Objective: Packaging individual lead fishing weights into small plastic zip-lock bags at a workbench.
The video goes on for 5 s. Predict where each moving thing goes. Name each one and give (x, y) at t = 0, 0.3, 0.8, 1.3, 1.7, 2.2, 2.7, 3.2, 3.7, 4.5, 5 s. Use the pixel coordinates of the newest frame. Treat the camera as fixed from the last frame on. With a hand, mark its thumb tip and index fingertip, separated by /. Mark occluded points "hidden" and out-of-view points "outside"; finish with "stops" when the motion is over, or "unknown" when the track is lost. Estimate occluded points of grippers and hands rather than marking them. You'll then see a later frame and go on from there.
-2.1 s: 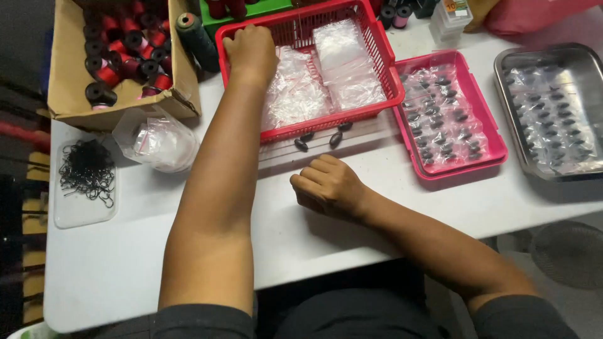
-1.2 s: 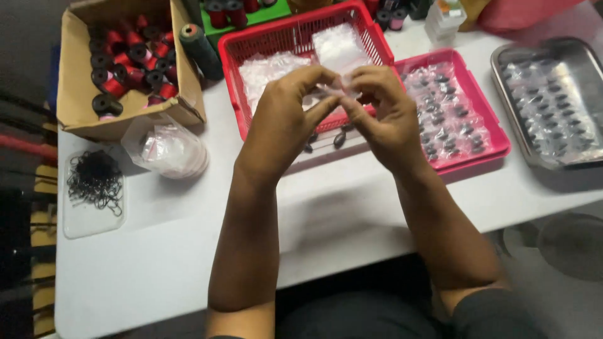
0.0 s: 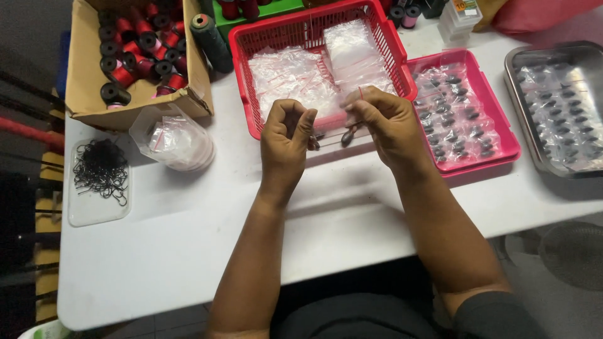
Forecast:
small clear zip-lock bag: (334, 109) (326, 111) (333, 115) (325, 121) (328, 119) (287, 116) (292, 114) (291, 122) (290, 127) (312, 133) (330, 146)
left hand: (312, 110)/(307, 115) (305, 109)/(301, 106) (354, 134)/(331, 97) (336, 129)/(325, 101) (332, 125)/(323, 103) (293, 116)/(288, 92) (301, 116)/(286, 87) (271, 109)/(287, 91) (264, 105)/(299, 92) (293, 109)/(328, 110) (322, 119)/(351, 129)
right hand: (350, 104)/(349, 115) (349, 105)/(340, 120) (332, 120)/(327, 125) (332, 123)/(327, 126) (341, 123)/(330, 116) (370, 111)/(361, 113) (343, 145)/(356, 139) (343, 145)/(354, 139) (363, 142)/(352, 133) (383, 112)/(377, 110) (333, 141)/(334, 136)

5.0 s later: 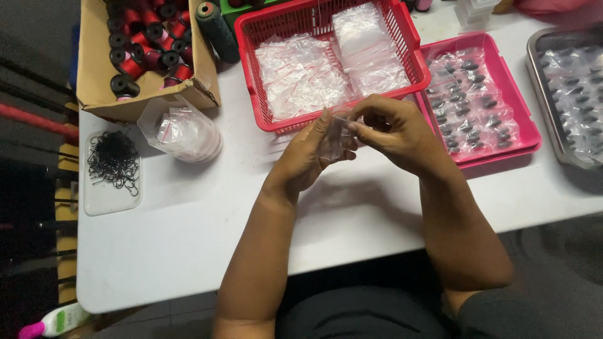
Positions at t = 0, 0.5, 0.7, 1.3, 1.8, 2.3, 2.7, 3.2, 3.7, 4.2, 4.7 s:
small clear zip-lock bag: (336, 136) (348, 130) (347, 137) (337, 148) (333, 145) (339, 145) (340, 145) (345, 146) (355, 134) (360, 124) (350, 102)
dark oval lead fishing weight: hidden hidden hidden (395, 101) (393, 89) (376, 86) (361, 109) (356, 130) (351, 150) (346, 136) (341, 121)
left hand: (328, 107)/(358, 117) (336, 123)/(352, 118) (328, 113)/(352, 122) (331, 114)/(367, 138) (327, 112)/(364, 134) (327, 111)/(368, 134) (329, 110)/(368, 136) (339, 112)/(372, 139) (342, 118)/(373, 131) (361, 145)/(361, 135) (339, 115)/(340, 104)
right hand: (339, 130)/(340, 125) (365, 120)/(364, 121) (362, 128)/(360, 129) (391, 113)/(390, 89) (381, 90)/(390, 83) (383, 90)/(376, 80) (364, 103)/(360, 99) (350, 125)/(352, 126) (361, 128)/(361, 128) (365, 119)/(365, 116) (355, 108)/(355, 85)

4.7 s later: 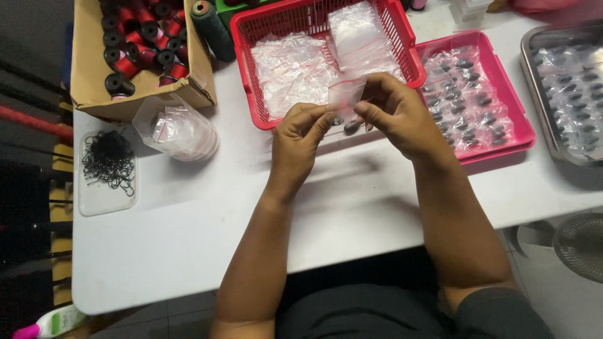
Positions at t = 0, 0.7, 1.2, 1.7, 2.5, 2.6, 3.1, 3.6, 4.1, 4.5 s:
small clear zip-lock bag: (345, 101) (344, 97) (342, 99) (338, 103) (330, 106) (330, 106) (328, 108) (329, 109) (329, 110) (330, 114)
dark oval lead fishing weight: (336, 120) (338, 116) (334, 115) (331, 120) (325, 120) (325, 119) (324, 123) (324, 122) (325, 120) (326, 126)
left hand: (334, 114)/(335, 103) (331, 111)/(331, 108) (329, 109)/(331, 108) (326, 111)/(327, 110) (317, 106)/(323, 109) (318, 106)/(322, 109) (313, 107)/(322, 109) (318, 107)/(325, 109) stops
right hand: (350, 107)/(350, 83) (349, 108)/(346, 106) (348, 103)/(345, 100) (344, 103)/(342, 104) (343, 104)/(338, 107) stops

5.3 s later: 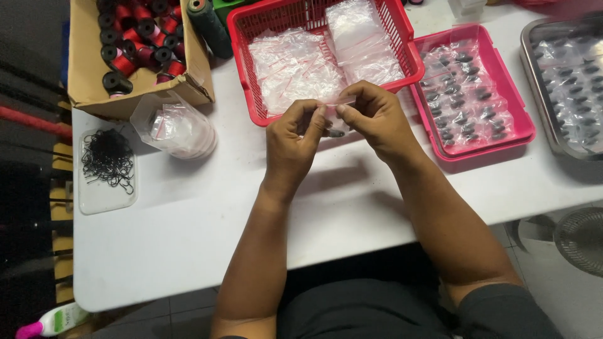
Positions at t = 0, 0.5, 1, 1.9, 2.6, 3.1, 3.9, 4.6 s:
left hand: (326, 108)/(331, 111) (327, 108)/(330, 112) (335, 115)/(331, 109) (326, 113)/(327, 115) (324, 114)/(325, 115) (325, 112)/(326, 113) (324, 109)/(324, 111) (344, 117)/(330, 99)

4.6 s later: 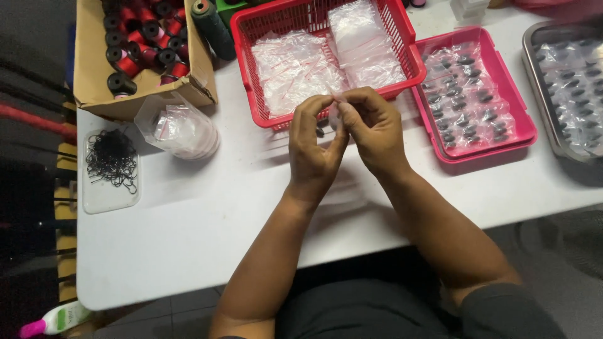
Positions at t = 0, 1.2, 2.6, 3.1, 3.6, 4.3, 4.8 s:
left hand: (344, 118)/(330, 100) (329, 110)/(328, 111) (327, 112)/(329, 116) (329, 112)/(331, 118) (328, 112)/(329, 118) (325, 109)/(327, 115) (323, 107)/(326, 112)

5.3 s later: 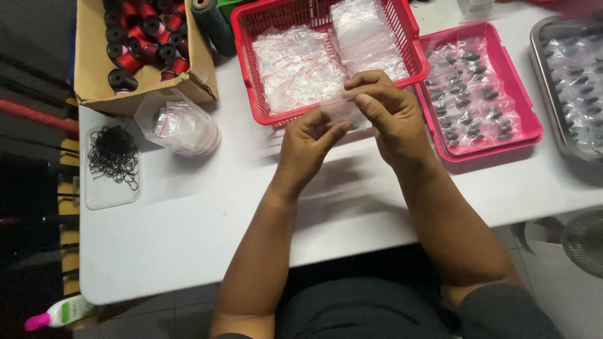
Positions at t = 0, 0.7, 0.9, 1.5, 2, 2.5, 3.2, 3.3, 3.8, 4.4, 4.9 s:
small clear zip-lock bag: (343, 112) (345, 102) (340, 103) (335, 104) (335, 107) (333, 110) (333, 112) (332, 112) (352, 109) (356, 114) (444, 49)
dark oval lead fishing weight: (340, 121) (346, 115) (345, 111) (340, 116) (343, 118) hidden hidden hidden (349, 119) (352, 125) (434, 61)
left hand: (350, 126)/(347, 116) (346, 111)/(346, 102) (330, 108)/(331, 102) (326, 107)/(328, 104) (337, 109)/(336, 102) (328, 107)/(330, 110) (326, 107)/(330, 117) (326, 108)/(329, 117) (344, 128)/(342, 115) (345, 134)/(344, 127) (363, 148)/(358, 124)
right hand: (358, 97)/(346, 94) (347, 97)/(342, 92) (346, 99)/(343, 96) (343, 98)/(338, 94) (341, 102)/(340, 95) (331, 107)/(330, 99) (335, 102)/(334, 99) (336, 103)/(334, 99) (345, 101)/(341, 95) (346, 110)/(343, 105) (459, 45)/(456, 39)

